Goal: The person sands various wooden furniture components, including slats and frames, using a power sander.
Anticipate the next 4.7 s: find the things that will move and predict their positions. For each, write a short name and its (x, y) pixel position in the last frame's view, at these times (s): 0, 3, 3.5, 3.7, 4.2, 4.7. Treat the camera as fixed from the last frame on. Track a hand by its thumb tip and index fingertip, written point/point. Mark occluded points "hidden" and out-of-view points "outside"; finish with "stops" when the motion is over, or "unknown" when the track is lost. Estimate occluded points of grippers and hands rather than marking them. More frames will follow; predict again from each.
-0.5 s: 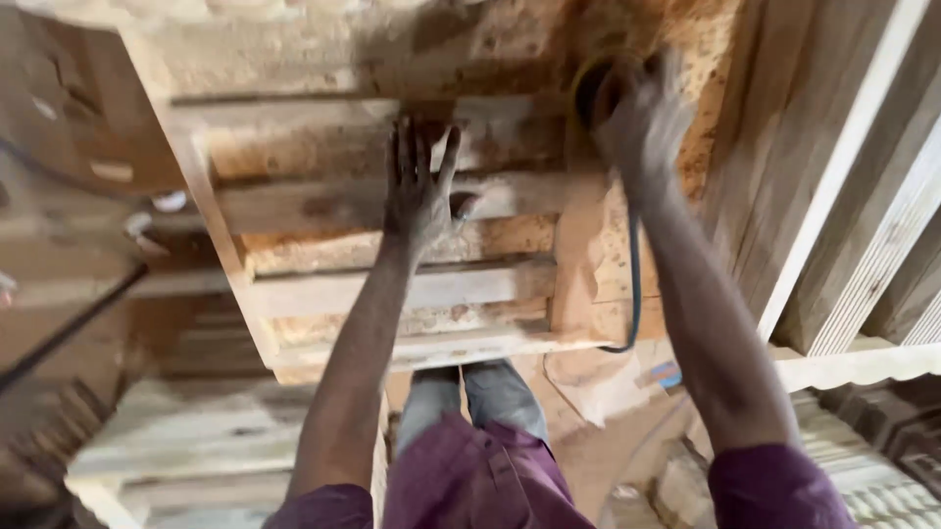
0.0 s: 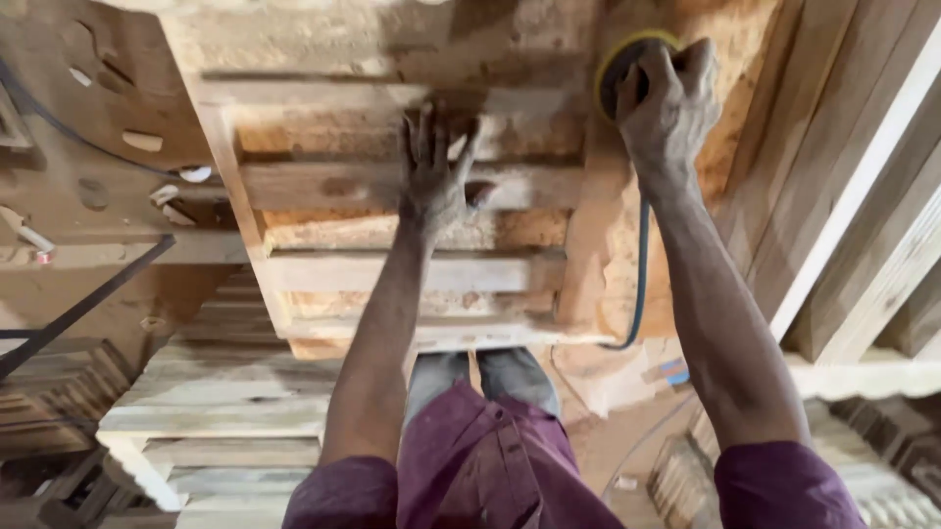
black and yellow power sander: (638, 79) (592, 273) (598, 288) (610, 248) (636, 298) (606, 36)
slatted wooden frame: (412, 223) (412, 223) (412, 223) (431, 217) (469, 206) (455, 208)
right hand: (637, 73)/(646, 61) (575, 292)/(574, 290) (591, 287)/(598, 284) (599, 259)/(608, 260) (633, 298)/(643, 291) (624, 9)/outside

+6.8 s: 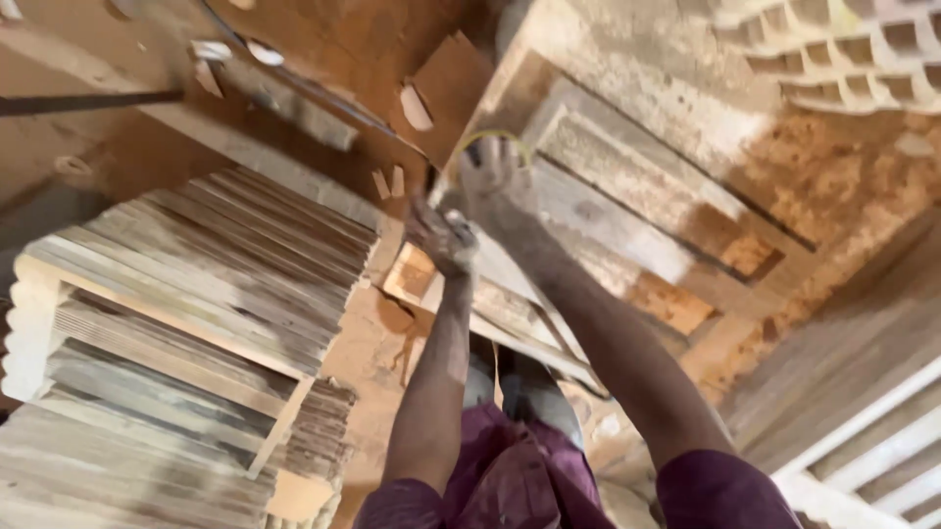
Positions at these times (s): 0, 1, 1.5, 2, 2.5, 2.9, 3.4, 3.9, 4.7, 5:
black and yellow power sander: (491, 162) (445, 251) (441, 267) (441, 237) (470, 346) (535, 376) (464, 330) (572, 361) (669, 359) (624, 315)
left hand: (454, 212)/(416, 191) (527, 314)/(476, 298) (531, 308)/(478, 294) (529, 311)/(493, 292) (450, 359)/(430, 345) (418, 297)/(355, 250) (400, 288)/(370, 259) (392, 293)/(357, 261) (389, 298)/(354, 261) (392, 289)/(352, 253)
right hand: (466, 177)/(468, 149) (435, 267)/(430, 259) (436, 279)/(426, 271) (431, 235)/(426, 226) (458, 363)/(456, 355) (525, 386)/(527, 385) (449, 350)/(445, 336) (566, 363)/(573, 363) (680, 356)/(693, 361) (628, 310)/(637, 312)

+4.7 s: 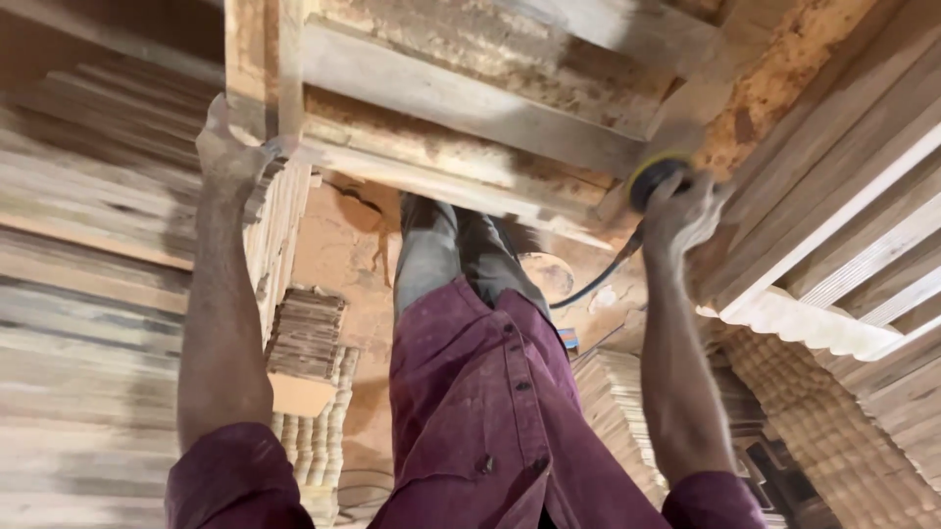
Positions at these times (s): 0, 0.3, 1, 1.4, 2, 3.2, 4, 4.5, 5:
black and yellow power sander: (662, 182) (593, 112) (291, 35) (480, 101) (521, 88) outside outside outside outside
left hand: (292, 138)/(240, 98) (295, 129)/(238, 89) (312, 138)/(256, 98) (297, 114)/(242, 72) (287, 114)/(238, 75) (354, 12)/outside (336, 0)/outside (364, 14)/outside (349, 5)/outside
right hand: (676, 175)/(692, 179) (597, 104)/(609, 103) (275, 50)/(266, 25) (468, 101)/(476, 80) (512, 88)/(531, 78) outside outside outside outside

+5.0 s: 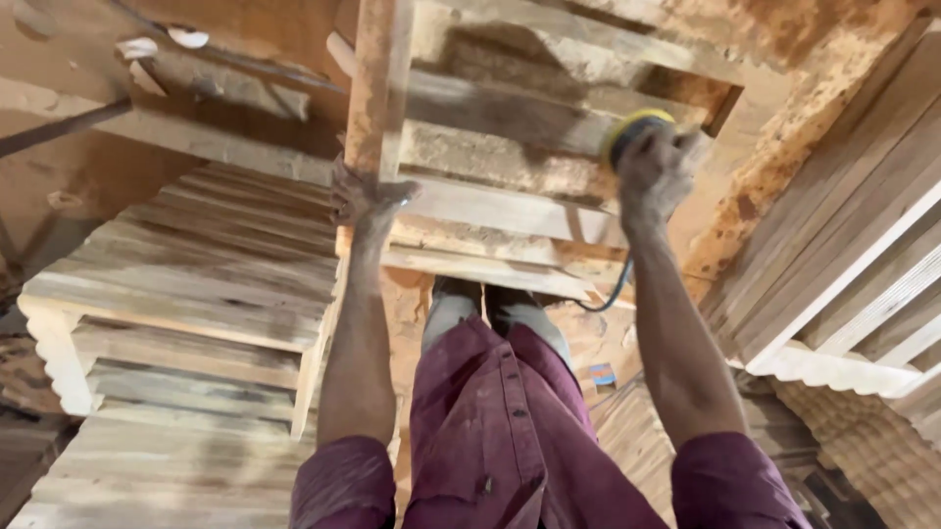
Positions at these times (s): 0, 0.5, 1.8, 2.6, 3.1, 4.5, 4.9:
black and yellow power sander: (641, 143) (704, 166) (649, 350) (766, 78) (687, 191) (732, 152) (752, 117)
slatted wooden frame: (544, 162) (544, 162) (497, 174) (518, 167) (511, 178) stops
left hand: (417, 193)/(346, 169) (380, 195)/(345, 171) (601, 87)/(589, 49) (601, 120)/(604, 61) (588, 124)/(597, 69) (568, 219)/(553, 167) (567, 218)/(550, 167)
right hand: (649, 137)/(661, 140) (706, 166)/(755, 143) (632, 361)/(679, 365) (737, 97)/(796, 80) (666, 200)/(710, 183) (716, 160)/(767, 153) (744, 117)/(818, 102)

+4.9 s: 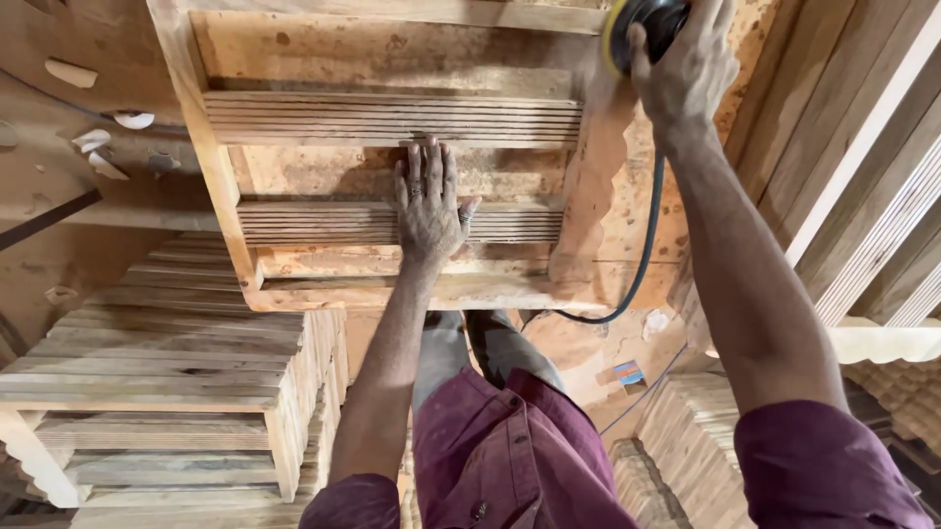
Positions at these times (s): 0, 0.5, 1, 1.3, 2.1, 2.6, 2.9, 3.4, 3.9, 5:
black and yellow power sander: (644, 32) (584, 245) (627, 109) (555, 220) (566, 263) (588, 253) (580, 282) (592, 170) (652, 81) (584, 190)
left hand: (481, 196)/(444, 146) (479, 187)/(445, 138) (485, 187)/(448, 136) (475, 178)/(442, 132) (474, 188)/(448, 154) (479, 182)/(447, 146) (478, 185)/(450, 147) (476, 194)/(450, 155) (483, 183)/(454, 143) (481, 169)/(456, 132)
right hand: (638, 35)/outside (569, 259)/(599, 237) (616, 119)/(668, 93) (541, 235)/(567, 201) (552, 280)/(579, 267) (574, 261)/(611, 251) (570, 294)/(603, 282) (572, 183)/(610, 168) (638, 86)/(709, 52) (568, 200)/(611, 182)

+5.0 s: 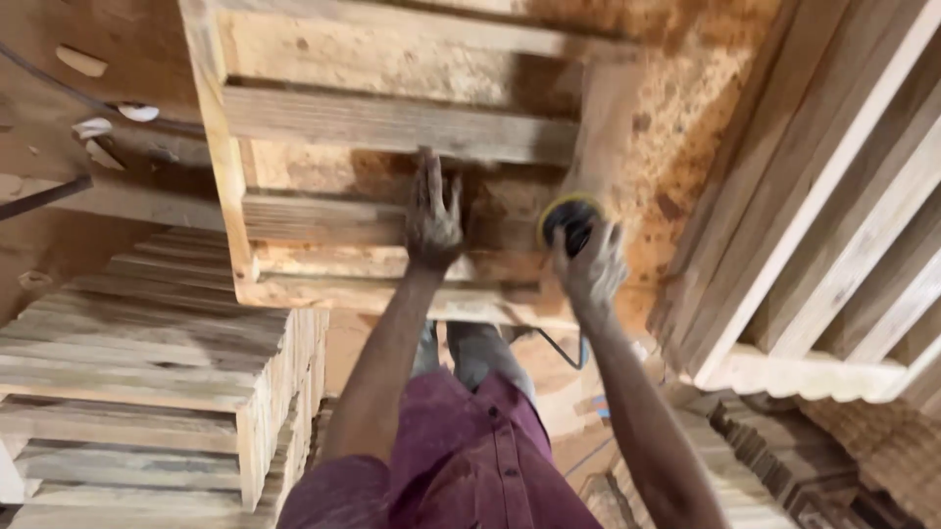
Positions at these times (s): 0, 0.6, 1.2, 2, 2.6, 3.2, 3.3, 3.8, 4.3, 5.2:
black and yellow power sander: (572, 225) (627, 7) outside outside outside outside outside outside (209, 74) (219, 196)
left hand: (475, 201)/(453, 167) (238, 126)/(209, 122) (264, 114)/(197, 88) (259, 107)/(195, 86) (254, 74)/(196, 50) (268, 73)/(209, 64) (262, 78)/(208, 72) (344, 206)/(284, 246) (345, 199)/(288, 240) (310, 240)/(302, 250)
right hand: (557, 233)/(597, 218) outside outside outside outside outside (187, 9)/outside outside (215, 80)/(193, 65) (224, 209)/(216, 204)

